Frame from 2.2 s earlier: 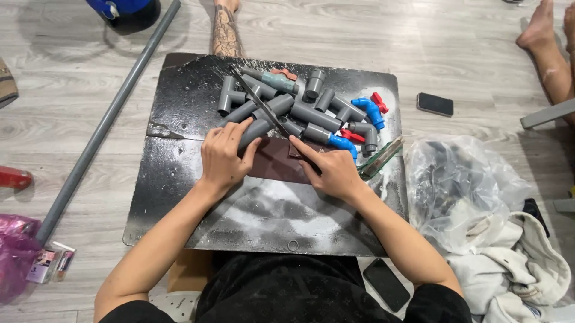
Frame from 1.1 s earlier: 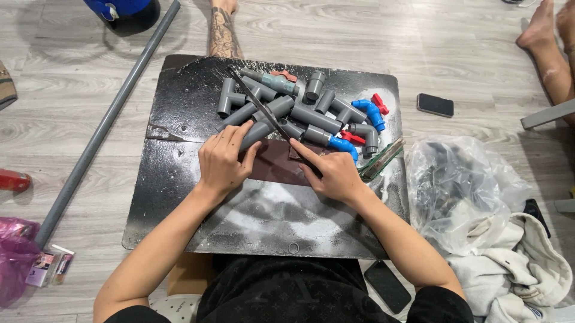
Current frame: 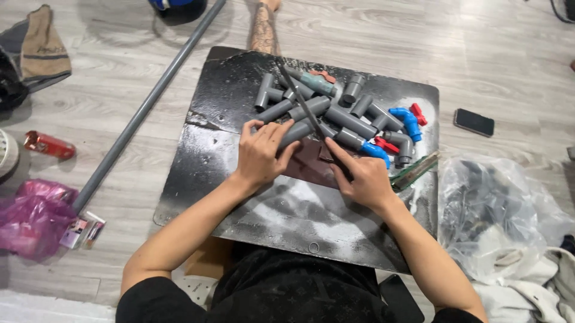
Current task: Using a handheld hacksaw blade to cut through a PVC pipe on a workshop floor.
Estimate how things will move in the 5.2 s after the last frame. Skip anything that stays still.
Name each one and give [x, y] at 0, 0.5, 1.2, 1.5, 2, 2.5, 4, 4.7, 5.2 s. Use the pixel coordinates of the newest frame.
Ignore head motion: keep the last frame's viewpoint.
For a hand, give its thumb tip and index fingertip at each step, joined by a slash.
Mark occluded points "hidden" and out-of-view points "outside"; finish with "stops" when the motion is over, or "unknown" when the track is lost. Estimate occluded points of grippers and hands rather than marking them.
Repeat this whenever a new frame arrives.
short grey PVC pipe: [292, 135] [284, 125] [283, 124] [285, 124] [283, 123] [282, 119] [285, 122] [292, 135] [281, 126]
left hand: [298, 140]/[294, 121] [290, 130]/[284, 111] [291, 130]/[281, 111] [292, 131]/[283, 111] [284, 130]/[278, 112] [281, 130]/[276, 109] [288, 131]/[282, 112] [297, 142]/[292, 122] [286, 134]/[278, 114]

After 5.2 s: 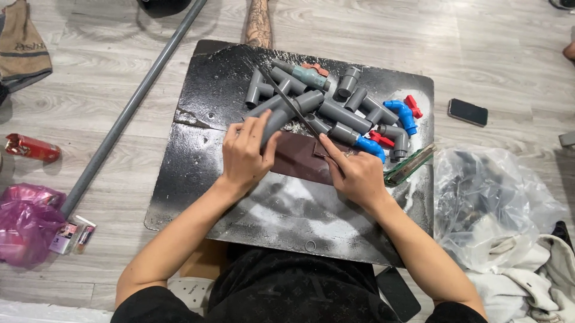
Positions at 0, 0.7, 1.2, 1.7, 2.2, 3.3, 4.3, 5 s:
dark hacksaw blade: [294, 109] [295, 106] [301, 107] [299, 106] [301, 106] [278, 115] [291, 134] [290, 133]
short grey PVC pipe: [274, 123] [275, 118] [291, 131] [274, 114] [295, 134] [273, 127] [275, 131] [277, 135]
left hand: [280, 131]/[271, 111] [279, 126]/[270, 105] [293, 140]/[287, 119] [278, 123]/[269, 101] [296, 145]/[292, 123] [281, 138]/[273, 124] [280, 142]/[267, 129] [276, 152]/[269, 138]
right hand: [330, 156]/[321, 135] [334, 158]/[325, 135] [334, 156]/[325, 134] [335, 157]/[326, 134] [333, 157]/[325, 134] [334, 155]/[319, 135] [331, 164]/[332, 164] [328, 164]/[329, 164]

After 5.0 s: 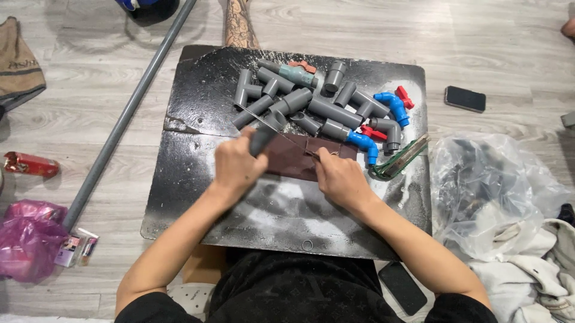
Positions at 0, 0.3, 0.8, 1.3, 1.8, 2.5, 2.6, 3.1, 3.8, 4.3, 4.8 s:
short grey PVC pipe: [265, 134] [274, 137] [272, 139] [266, 130] [264, 131] [267, 132] [254, 125] [257, 127] [263, 133] [262, 131] [258, 128]

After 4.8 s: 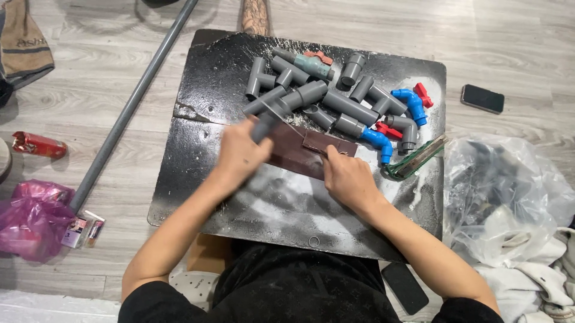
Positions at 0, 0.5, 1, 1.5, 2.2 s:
short grey PVC pipe: [268, 122] [271, 123] [261, 118] [279, 130] [277, 129]
left hand: [271, 142]/[267, 132] [273, 143]/[266, 127] [265, 137]/[258, 123] [275, 146]/[269, 133] [273, 144]/[271, 138]

